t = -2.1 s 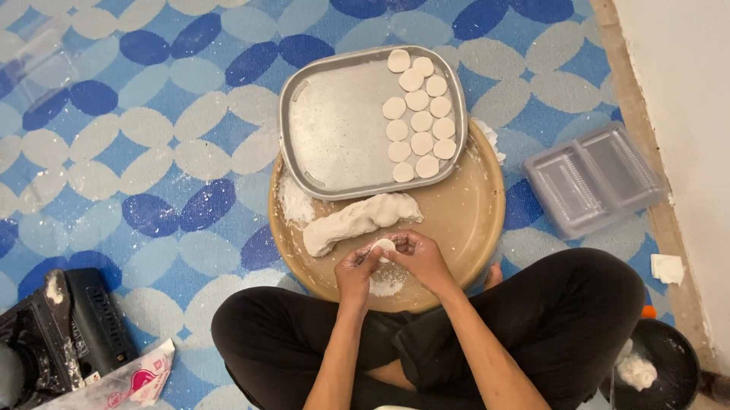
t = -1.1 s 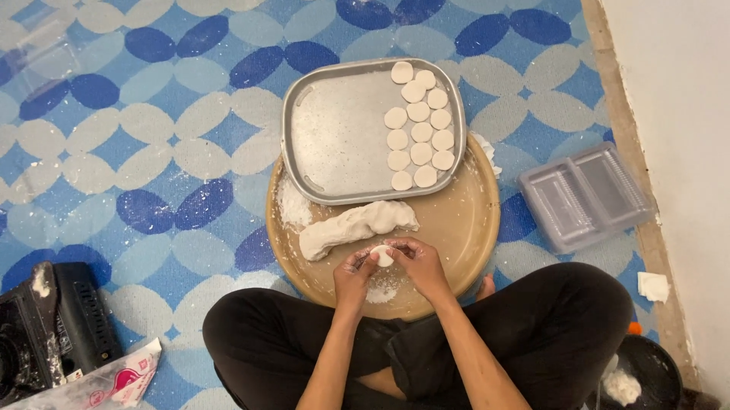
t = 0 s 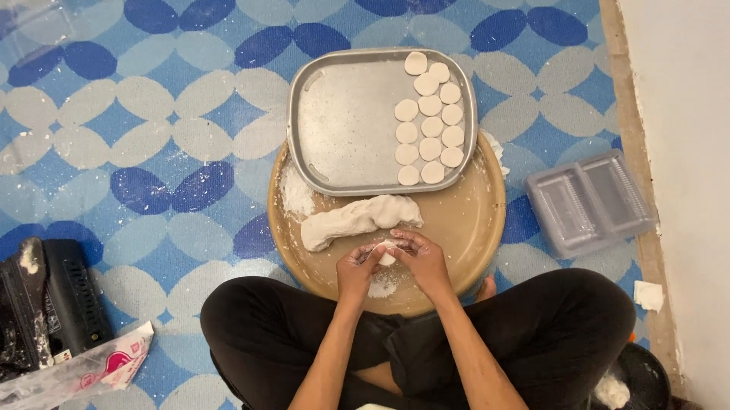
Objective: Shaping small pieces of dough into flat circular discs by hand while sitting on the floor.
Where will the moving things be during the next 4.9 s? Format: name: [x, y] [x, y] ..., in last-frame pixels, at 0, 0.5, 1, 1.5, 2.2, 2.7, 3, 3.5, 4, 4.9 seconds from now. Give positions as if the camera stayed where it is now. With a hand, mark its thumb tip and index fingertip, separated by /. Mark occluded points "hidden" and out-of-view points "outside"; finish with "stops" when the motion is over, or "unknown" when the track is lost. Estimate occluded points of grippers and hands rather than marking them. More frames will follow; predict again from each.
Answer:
left hand: [382, 251]/[376, 249] [379, 249]/[377, 247] [374, 251]/[374, 248] [381, 251]/[374, 239] [378, 254]/[372, 245] [377, 258]/[372, 252] [382, 256]/[374, 243] [380, 256]/[376, 250] [378, 254]/[372, 249] [367, 244]/[374, 246]

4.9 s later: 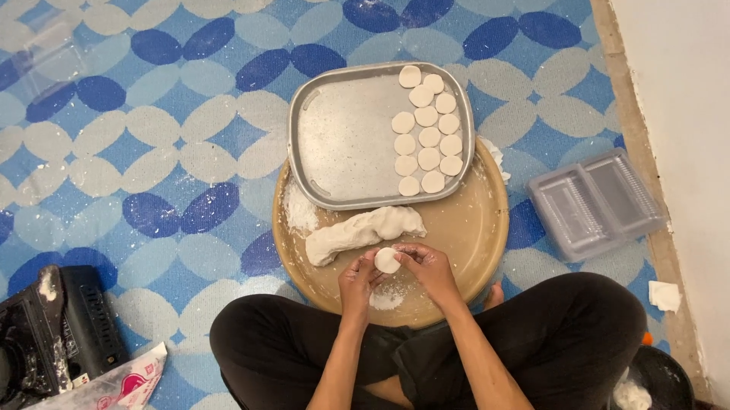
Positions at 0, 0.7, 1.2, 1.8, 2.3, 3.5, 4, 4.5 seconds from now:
white dough disc: [387, 260] [394, 246] [398, 126] [399, 101] [415, 94] stops
left hand: [370, 252]/[378, 252] [385, 246]/[386, 239] [389, 128]/[384, 121] [390, 104]/[386, 96] [389, 99]/[386, 91] [415, 226]/[422, 206] [419, 219]/[424, 206] [415, 218]/[424, 207]
right hand: [397, 259]/[396, 248] [407, 244]/[403, 235] [411, 125]/[410, 113] [408, 102]/[407, 92] [424, 92]/[423, 84] [421, 233]/[427, 214] [432, 230]/[429, 215] [432, 237]/[433, 228]

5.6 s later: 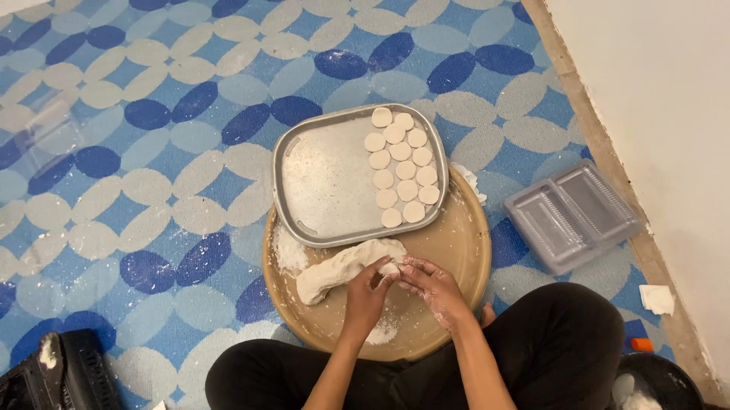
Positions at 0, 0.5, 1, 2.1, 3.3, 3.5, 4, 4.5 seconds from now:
small lump of white dough: [390, 269] [387, 277] [371, 276] [383, 286] [378, 273] [374, 273] [380, 278] [380, 276]
left hand: [397, 279]/[389, 260] [379, 278]/[382, 268] [376, 277]/[369, 267] [387, 287]/[383, 277] [368, 275]/[375, 264] [365, 274]/[372, 262] [373, 273]/[372, 264] [370, 271]/[375, 268]
right hand: [408, 269]/[406, 259] [398, 286]/[398, 262] [397, 301]/[383, 279] [390, 295]/[390, 284] [401, 277]/[409, 248] [411, 267]/[413, 252] [386, 289]/[381, 273] [388, 286]/[384, 273]

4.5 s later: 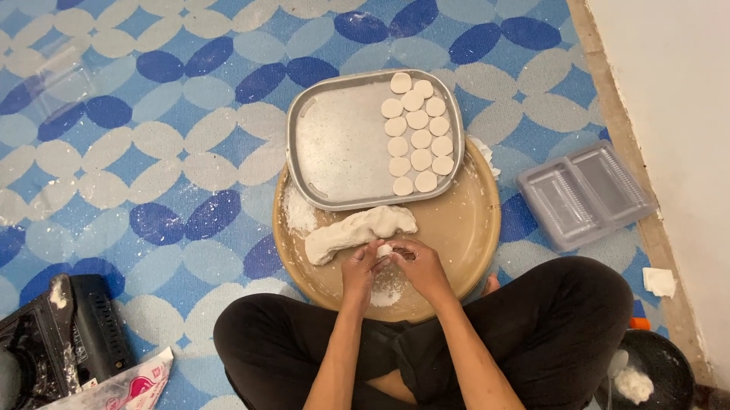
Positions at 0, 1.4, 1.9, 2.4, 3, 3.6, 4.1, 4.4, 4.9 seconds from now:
small lump of white dough: [384, 249] [371, 252] [375, 254] [373, 255] [378, 253] [381, 251] [371, 256] [374, 255] [377, 257]
left hand: [375, 244]/[379, 243] [360, 241]/[376, 239] [367, 244]/[378, 242] [364, 243]/[374, 239] [369, 245]/[376, 237] [380, 247]/[388, 242] [372, 247]/[372, 240] [367, 244]/[371, 238] [374, 246]/[377, 242]
right hand: [392, 259]/[389, 246] [414, 239]/[416, 221] [412, 236]/[427, 213] [406, 237]/[405, 226] [401, 240]/[402, 234] [389, 261]/[407, 222] [416, 241]/[423, 227] [411, 238]/[414, 226] [419, 231]/[415, 228]

